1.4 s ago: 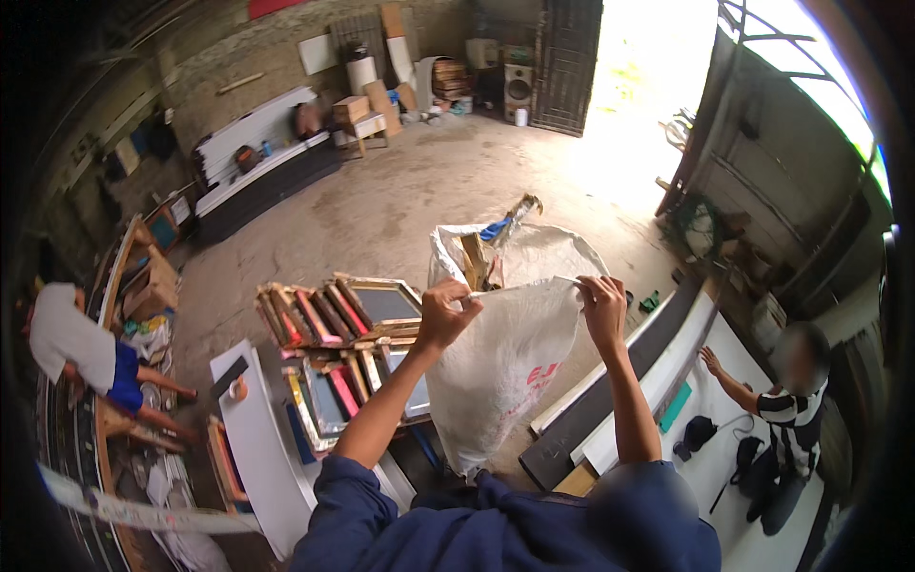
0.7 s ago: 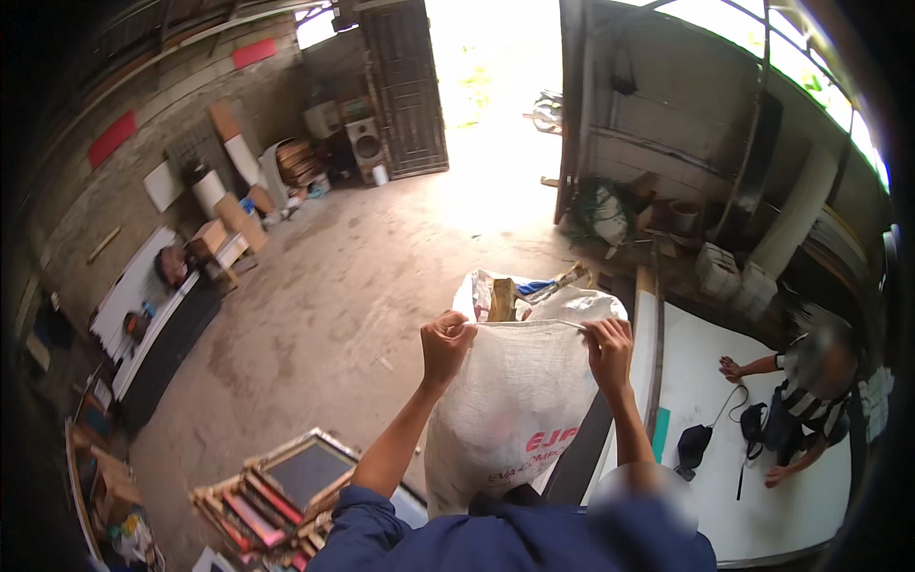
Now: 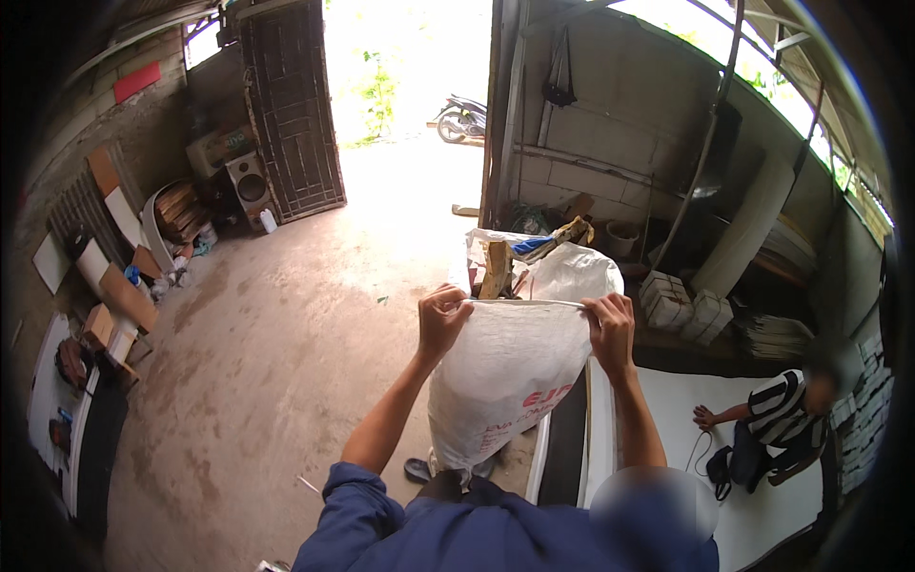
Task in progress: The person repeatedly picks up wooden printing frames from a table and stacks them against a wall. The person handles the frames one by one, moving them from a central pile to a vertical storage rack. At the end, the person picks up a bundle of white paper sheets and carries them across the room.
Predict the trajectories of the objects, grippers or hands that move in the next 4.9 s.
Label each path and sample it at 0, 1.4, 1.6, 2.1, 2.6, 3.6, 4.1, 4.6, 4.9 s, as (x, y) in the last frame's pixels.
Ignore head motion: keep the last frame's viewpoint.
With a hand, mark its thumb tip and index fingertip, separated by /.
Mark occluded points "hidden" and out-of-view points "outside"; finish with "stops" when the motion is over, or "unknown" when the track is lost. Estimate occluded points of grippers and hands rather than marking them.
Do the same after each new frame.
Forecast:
white woven sack with red lettering: (515, 350) (533, 243) (527, 252) (513, 263) (514, 259) (522, 263) (532, 261) stops
left hand: (467, 308)/(462, 311) (516, 168)/(513, 169) (513, 181)/(512, 179) (515, 201)/(515, 200) (517, 186)/(515, 187) (523, 195)/(523, 194) (516, 215)/(518, 209) (460, 270)/(463, 273) (457, 293)/(458, 297)
right hand: (589, 312)/(587, 304) (559, 174)/(558, 171) (550, 184)/(550, 182) (530, 198)/(527, 195) (533, 187)/(535, 186) (544, 202)/(542, 200) (561, 245)/(563, 246) (416, 397)/(413, 401) (359, 362)/(359, 363)

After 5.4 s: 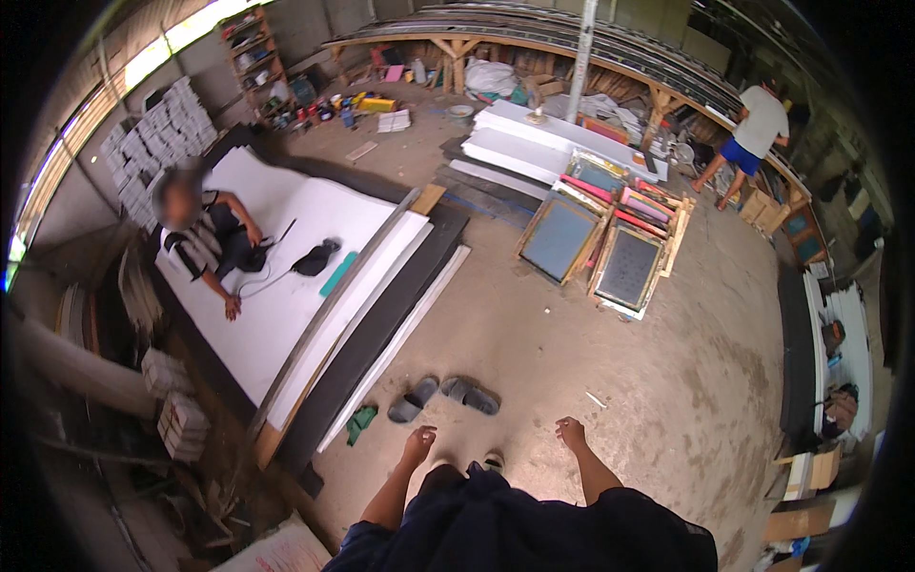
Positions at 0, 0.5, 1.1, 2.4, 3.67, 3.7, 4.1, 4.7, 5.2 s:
wooden frame with teal patterned screen: hidden hidden (578, 169) (584, 187) (503, 87) (498, 83) (448, 35) (423, 19) (388, 27)
wooden frame with light blue screen: (558, 237) (558, 237) (558, 237) (561, 232) (532, 128) (529, 122) (478, 66) (432, 49) (393, 54)
left hand: (434, 437)/(433, 433) (425, 375)/(423, 376) (472, 228)/(472, 230) (567, 200)/(574, 197) (498, 116)/(492, 110) (494, 111)/(488, 106) (439, 71)/(430, 64) (396, 59)/(387, 56) (364, 64)/(357, 61)
right hand: (558, 424)/(556, 424) (573, 405)/(569, 407) (600, 248)/(596, 250) (568, 221)/(567, 233) (529, 130)/(541, 140) (526, 125)/(538, 134) (479, 72)/(486, 77) (430, 52)/(432, 54) (390, 55)/(394, 56)

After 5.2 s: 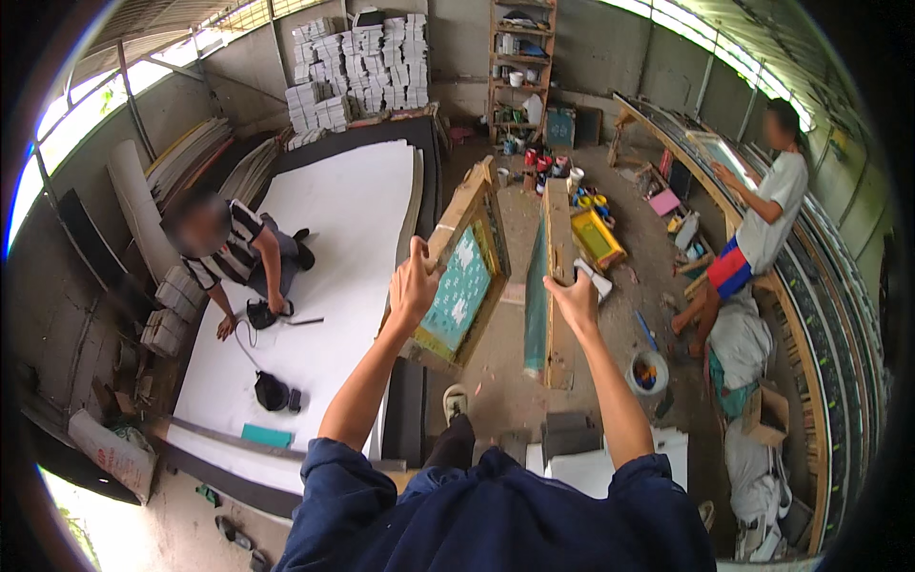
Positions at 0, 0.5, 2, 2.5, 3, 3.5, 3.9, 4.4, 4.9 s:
wooden frame with teal patterned screen: (457, 272) (450, 175) (455, 97) (450, 94) (446, 108) (444, 116) (442, 111) stops
wooden frame with light blue screen: (548, 286) (499, 159) (477, 82) (470, 81) (463, 98) (455, 110) stops
left hand: (441, 265)/(422, 250) (449, 167)/(434, 155) (454, 94)/(447, 90) (447, 94)/(440, 92) (444, 113)/(438, 112) (441, 123)/(437, 122) (439, 119)/(439, 116) (442, 117)/(439, 114) (462, 112)/(462, 109)
right hand: (545, 278)/(564, 278) (507, 169)/(519, 171) (478, 91)/(484, 94) (470, 89)/(476, 95) (465, 110)/(471, 115) (457, 123)/(461, 126) (444, 125)/(450, 127) (447, 122)/(452, 123) (500, 125)/(501, 125)

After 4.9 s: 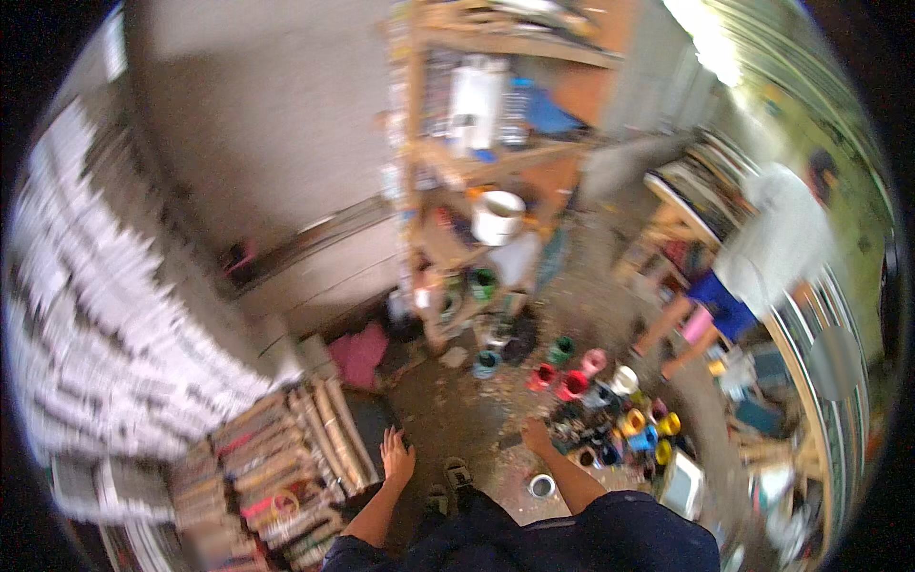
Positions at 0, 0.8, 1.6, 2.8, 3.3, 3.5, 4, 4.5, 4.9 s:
left hand: (413, 449)/(403, 433) (591, 545)/(592, 541) outside outside unknown
right hand: (523, 434)/(524, 428) outside outside unknown

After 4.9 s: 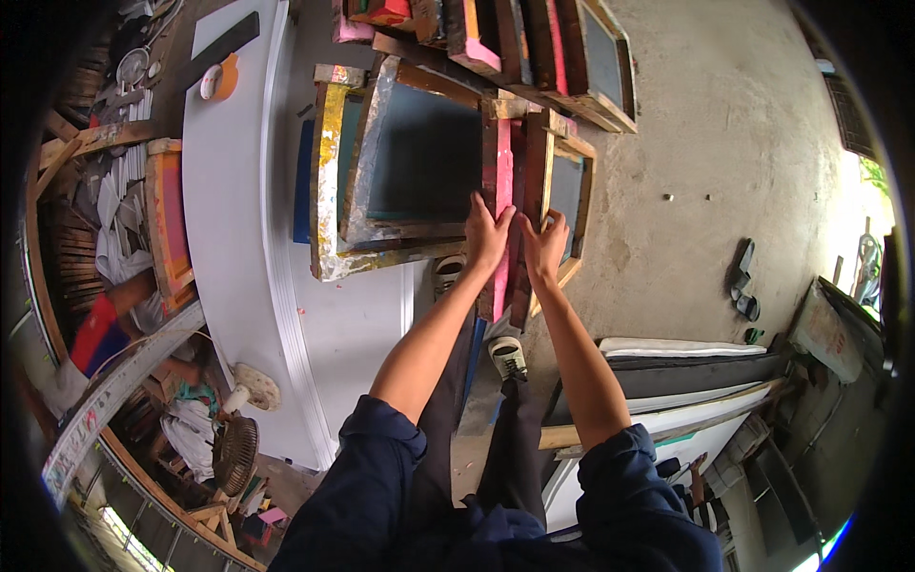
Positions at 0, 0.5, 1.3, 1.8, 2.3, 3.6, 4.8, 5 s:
red-pink printing frame: (499, 214) (521, 379) outside outside outside outside outside outside
wooden frame with dark gray screen: (555, 212) (580, 343) outside outside outside outside outside outside
left hand: (515, 207)/(473, 191) (529, 376)/(476, 356) outside outside outside outside outside outside
right hand: (521, 215)/(550, 210) (577, 386)/(605, 344) outside outside outside outside outside outside

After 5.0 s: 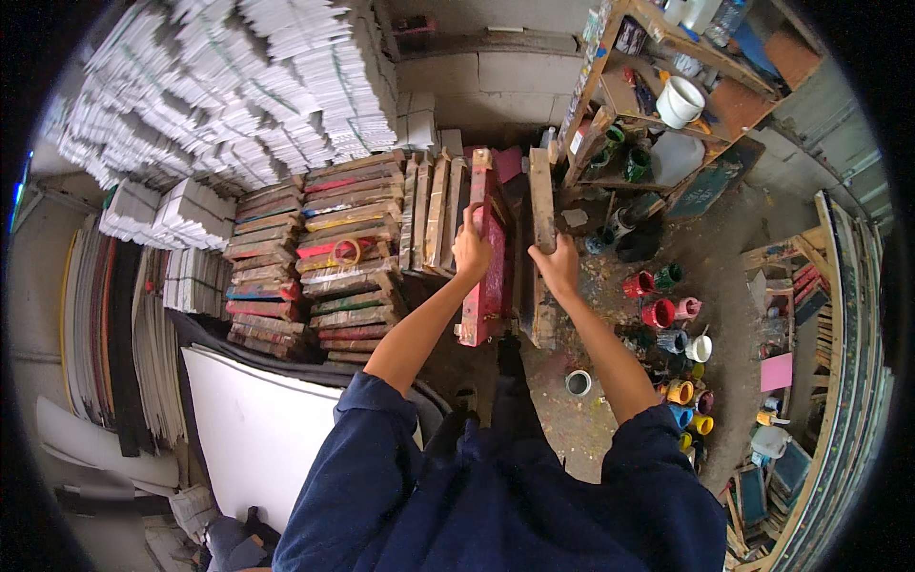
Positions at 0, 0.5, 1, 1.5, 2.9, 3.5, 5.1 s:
red-pink printing frame: (482, 255) (479, 217) (471, 215) (475, 218) (475, 218) (475, 218) hidden
wooden frame with dark gray screen: (540, 250) (513, 219) (497, 222) (500, 223) (500, 223) (500, 223) hidden
left hand: (480, 238)/(476, 207) (473, 215)/(470, 196) (470, 221)/(469, 192) (470, 207)/(457, 182) (482, 413)/(483, 403) (487, 319)/(492, 316) (556, 531)/(557, 531)
right hand: (530, 247)/(552, 238) (506, 220)/(522, 214) (488, 224)/(505, 217) (501, 209)/(516, 199) (545, 500)/(546, 498) (556, 453)/(557, 452) (450, 536)/(449, 534)

